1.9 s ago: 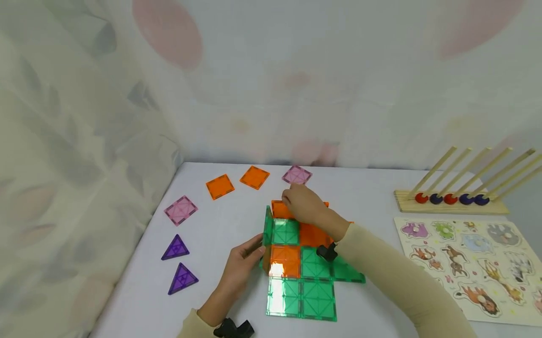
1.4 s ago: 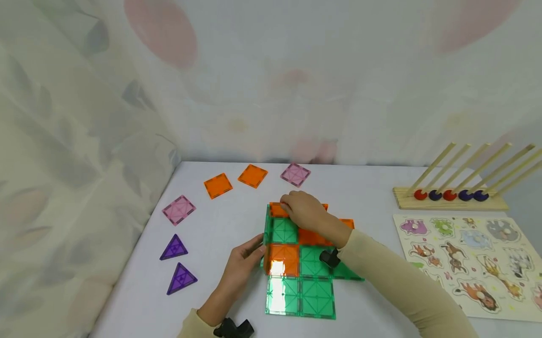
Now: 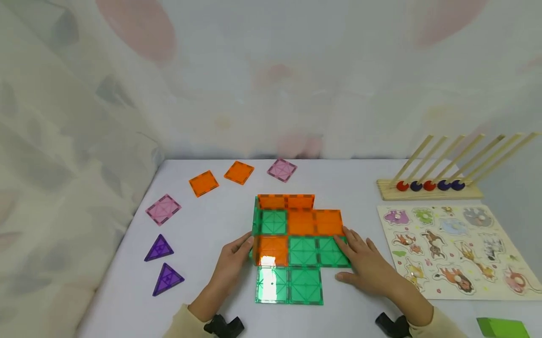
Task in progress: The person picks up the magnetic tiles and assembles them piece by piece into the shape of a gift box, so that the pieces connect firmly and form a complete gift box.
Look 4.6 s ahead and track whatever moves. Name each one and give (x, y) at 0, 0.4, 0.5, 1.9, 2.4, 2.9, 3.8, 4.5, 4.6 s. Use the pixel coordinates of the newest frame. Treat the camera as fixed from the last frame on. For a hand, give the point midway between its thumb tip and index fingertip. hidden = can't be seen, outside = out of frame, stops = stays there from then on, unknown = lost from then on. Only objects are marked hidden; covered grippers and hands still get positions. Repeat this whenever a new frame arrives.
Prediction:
right hand: (330, 254) (327, 246) (326, 245) (324, 220) (320, 219) (306, 224) (306, 204) (304, 197) (303, 197)

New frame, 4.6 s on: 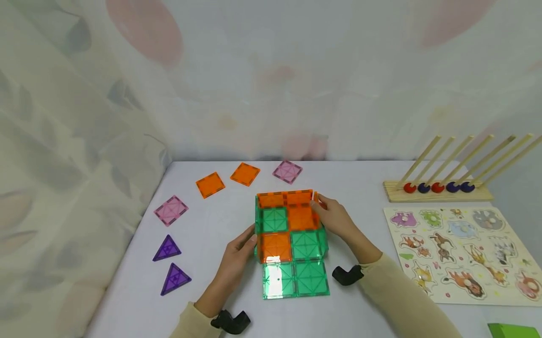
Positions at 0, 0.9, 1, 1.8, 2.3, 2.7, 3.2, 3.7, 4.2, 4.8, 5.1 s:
right hand: (309, 198) (318, 219) (323, 241) (296, 302) (306, 278) (316, 247) (333, 219) (333, 219) (331, 218) (327, 213) (324, 206)

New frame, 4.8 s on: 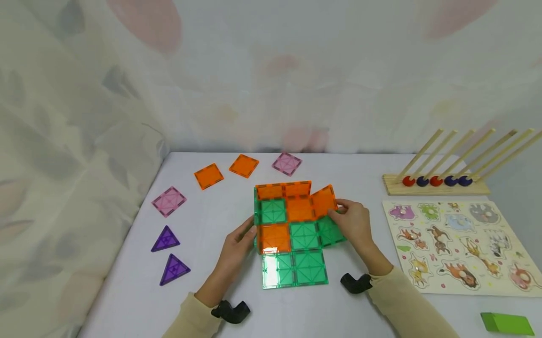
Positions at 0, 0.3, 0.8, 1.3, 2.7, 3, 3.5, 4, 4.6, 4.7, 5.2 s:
left hand: (250, 222) (250, 222) (250, 222) (250, 223) (250, 223) (250, 222) (250, 223) (246, 216) (245, 187) (244, 190) (249, 225)
right hand: (327, 206) (324, 200) (321, 199) (313, 199) (275, 279) (278, 273) (278, 244) (298, 259) (290, 268) (289, 263) (318, 234)

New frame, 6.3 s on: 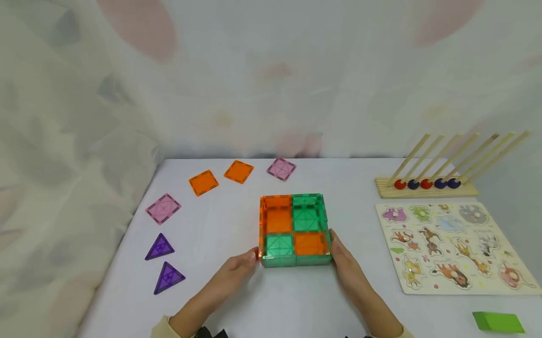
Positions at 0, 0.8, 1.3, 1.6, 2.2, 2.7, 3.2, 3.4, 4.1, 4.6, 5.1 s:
orange square magnetic tile: (239, 171) (241, 170) (240, 171) (241, 176) (255, 174) (311, 205) (310, 208) stops
left hand: (252, 252) (234, 172) (231, 177) (231, 182) (247, 178) (301, 207) (300, 210) (301, 210) (302, 209) (273, 173) (272, 168)
right hand: (325, 235) (322, 242) (325, 243) (327, 241) (352, 235) (340, 240) (337, 241) (336, 241) (333, 243) stops

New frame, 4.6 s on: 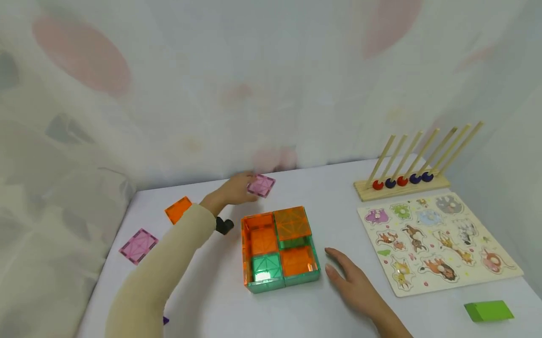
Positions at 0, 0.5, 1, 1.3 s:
pink square magnetic tile: (261, 185) (261, 186) (259, 187) (248, 179)
left hand: (252, 190) (252, 185) (249, 189) (240, 184)

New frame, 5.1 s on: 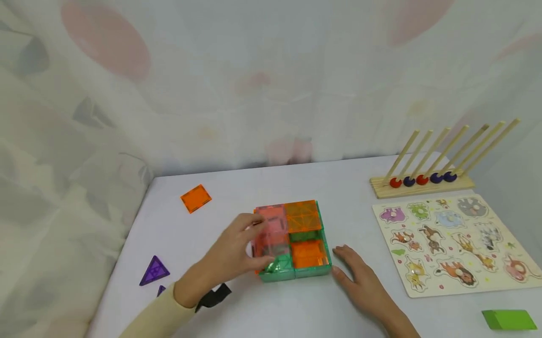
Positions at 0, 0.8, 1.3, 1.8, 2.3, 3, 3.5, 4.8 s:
pink square magnetic tile: (270, 238) (310, 248) stops
orange square magnetic tile: (196, 198) (196, 198) (196, 198) (196, 198) (198, 198) (238, 208) (276, 250) (276, 252)
left hand: (264, 242) (307, 255) (309, 260) (226, 200) (188, 201) (229, 215) (268, 256) (275, 263)

